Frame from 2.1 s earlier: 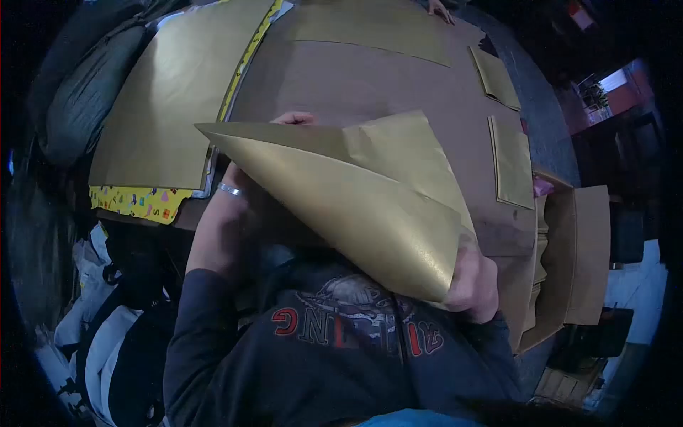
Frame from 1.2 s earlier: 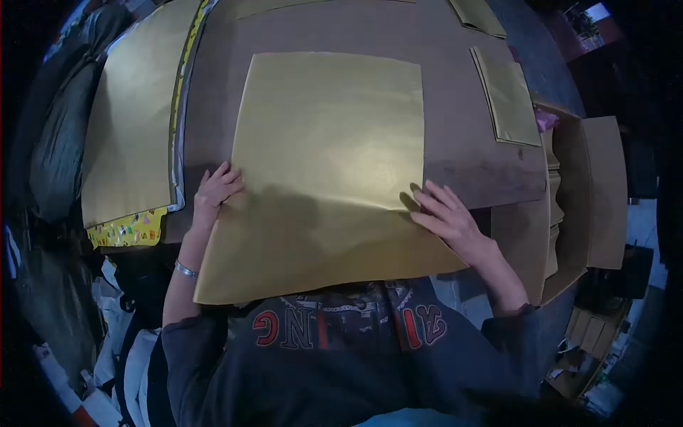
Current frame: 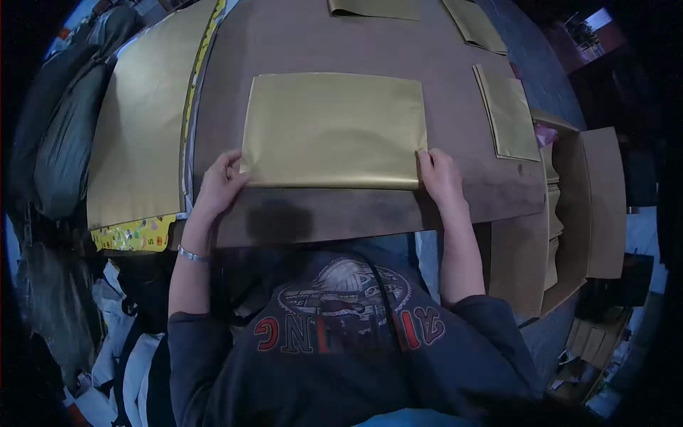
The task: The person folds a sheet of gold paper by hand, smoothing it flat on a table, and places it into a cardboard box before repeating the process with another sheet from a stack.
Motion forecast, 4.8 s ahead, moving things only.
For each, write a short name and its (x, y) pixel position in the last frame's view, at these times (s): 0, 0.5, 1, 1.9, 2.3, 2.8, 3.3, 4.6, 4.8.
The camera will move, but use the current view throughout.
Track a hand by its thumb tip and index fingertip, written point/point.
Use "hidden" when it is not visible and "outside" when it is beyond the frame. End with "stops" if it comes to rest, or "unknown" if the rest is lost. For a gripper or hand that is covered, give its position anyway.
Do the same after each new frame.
gold paper sheet: (335, 130) (335, 131) (332, 136) (331, 134) (329, 134) (329, 133) (330, 133) (312, 134) (311, 135)
left hand: (245, 174)/(238, 155) (243, 186)/(237, 160) (243, 161)/(235, 151) (250, 99)/(245, 90) (250, 96)/(245, 85) (250, 98)/(248, 86) (253, 100)/(249, 87) (282, 125)/(275, 102) (280, 122)/(266, 98)
right hand: (421, 150)/(427, 163) (423, 150)/(429, 162) (423, 155)/(427, 167) (420, 155)/(425, 167) (419, 155)/(424, 168) (418, 154)/(425, 167) (418, 152)/(424, 165) (289, 128)/(294, 99) (302, 117)/(308, 87)

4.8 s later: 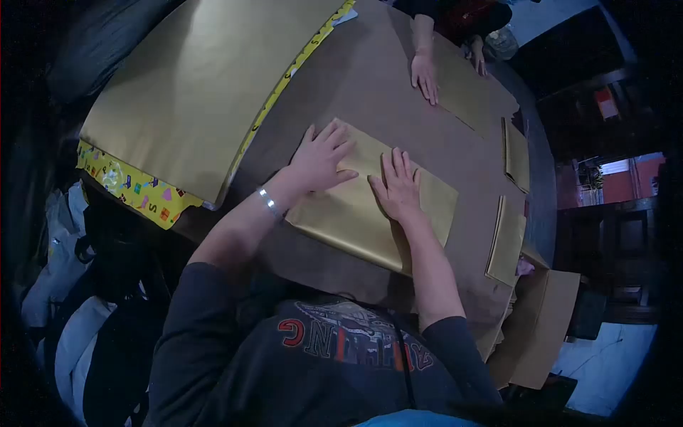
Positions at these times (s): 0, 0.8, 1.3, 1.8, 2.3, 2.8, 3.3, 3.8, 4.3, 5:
gold paper sheet: (370, 199) (368, 202) (366, 203) (365, 200) (369, 200) (370, 198) (370, 205) (369, 205) (383, 211) (392, 218)
left hand: (352, 172)/(350, 141) (292, 218)/(296, 195) (290, 226)/(294, 205) (310, 187)/(308, 172) (344, 195)/(338, 160) (351, 169)/(342, 132) (355, 269)/(365, 232) (390, 296)/(403, 258) (319, 263)/(317, 218) (310, 258)/(323, 224)
right hand: (371, 178)/(386, 153) (371, 177)/(386, 154) (371, 176)/(386, 153) (372, 176)/(386, 153) (372, 176)/(386, 153) (372, 177)/(386, 153) (371, 176)/(386, 152) (371, 177)/(387, 152) (336, 190)/(351, 162) (400, 241)/(414, 223)

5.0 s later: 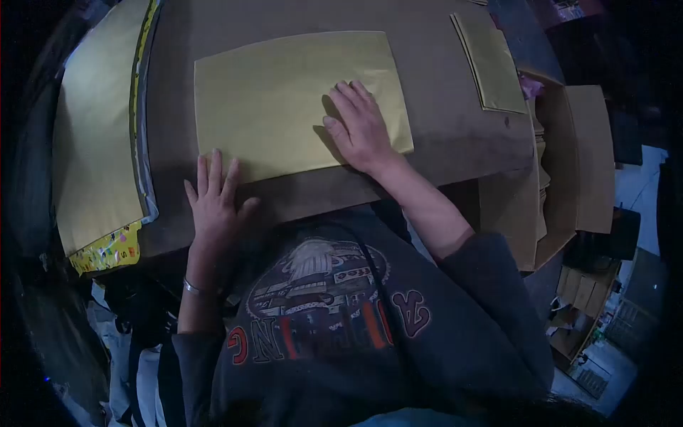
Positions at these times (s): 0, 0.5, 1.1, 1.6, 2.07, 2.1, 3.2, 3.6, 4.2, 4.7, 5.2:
gold paper sheet: (302, 104) (294, 104) (253, 81) (265, 158) (284, 158) (284, 158) (278, 148) (265, 108) stops
left hand: (250, 199)/(237, 161) (222, 196)/(224, 178) (163, 151)/(127, 130) (212, 178)/(203, 157) (232, 216)/(237, 205) (232, 216)/(237, 205) (225, 202)/(224, 189) (219, 176)/(206, 161) (218, 172)/(207, 152) (235, 84)/(230, 79) (231, 83)/(230, 79)
right hand: (326, 121)/(334, 92) (391, 113)/(403, 88) (305, 115)/(289, 100) (365, 130)/(348, 117) (368, 162)/(348, 148) (368, 162)/(349, 148) (358, 142)/(351, 130) (354, 113)/(354, 94) (349, 114)/(347, 109) (347, 112)/(345, 107) (343, 106)/(343, 102)

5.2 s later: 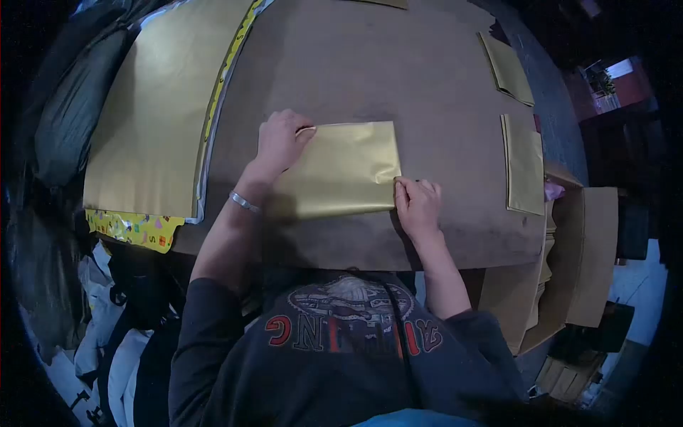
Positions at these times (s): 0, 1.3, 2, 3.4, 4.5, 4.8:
left hand: (311, 131)/(310, 127) (303, 148)/(296, 129) (281, 129)/(276, 129) (328, 170)/(310, 136) (310, 248)/(307, 207) (290, 249)/(286, 212)
right hand: (398, 186)/(399, 182) (351, 155)/(355, 128) unknown

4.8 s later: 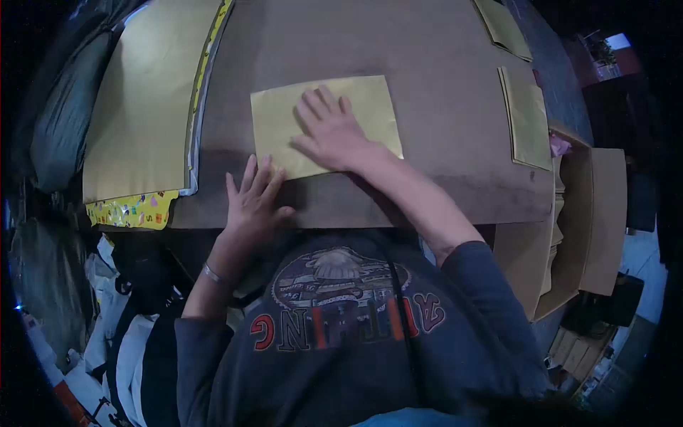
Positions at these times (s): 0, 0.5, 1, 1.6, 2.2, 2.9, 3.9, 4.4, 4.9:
gold paper sheet: (327, 126) (323, 126) (322, 128) (324, 127) (365, 66) (533, 120) (531, 115) (529, 121) (529, 121)
left hand: (286, 211)/(280, 173) (288, 211)/(280, 171) (352, 206)/(347, 163) (263, 205)/(252, 178) (261, 199)/(254, 180) (258, 198)/(253, 178) (257, 198)/(249, 179) (169, 176)/(160, 170) (177, 184)/(158, 164)
right hand: (300, 140)/(303, 101) (338, 134)/(350, 98) (357, 143)/(362, 111) (383, 169)/(370, 141) (452, 83)/(449, 71) (519, 136)/(523, 137) (522, 125)/(534, 125) (513, 129)/(525, 125) (460, 92)/(471, 80)

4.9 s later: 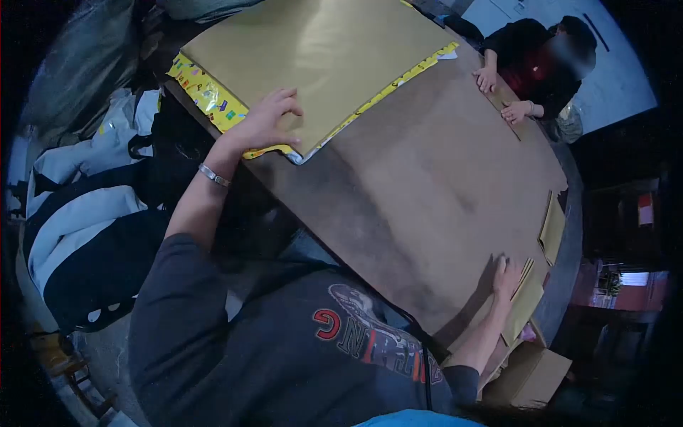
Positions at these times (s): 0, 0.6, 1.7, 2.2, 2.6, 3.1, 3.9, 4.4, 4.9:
left hand: (296, 143)/(298, 113) (298, 124)/(289, 112) (300, 125)/(294, 106) (299, 148)/(292, 118) (294, 140)/(292, 118) (299, 125)/(291, 111) (302, 145)/(294, 103) (302, 134)/(296, 104) (304, 122)/(294, 97)
right hand: (499, 258)/(509, 255) (351, 141)/(336, 118) (354, 148)/(339, 121) (348, 154)/(334, 126) (344, 149)/(333, 127) (350, 157)/(334, 128) (338, 133)/(315, 107) (337, 133)/(319, 111) (349, 142)/(333, 115)

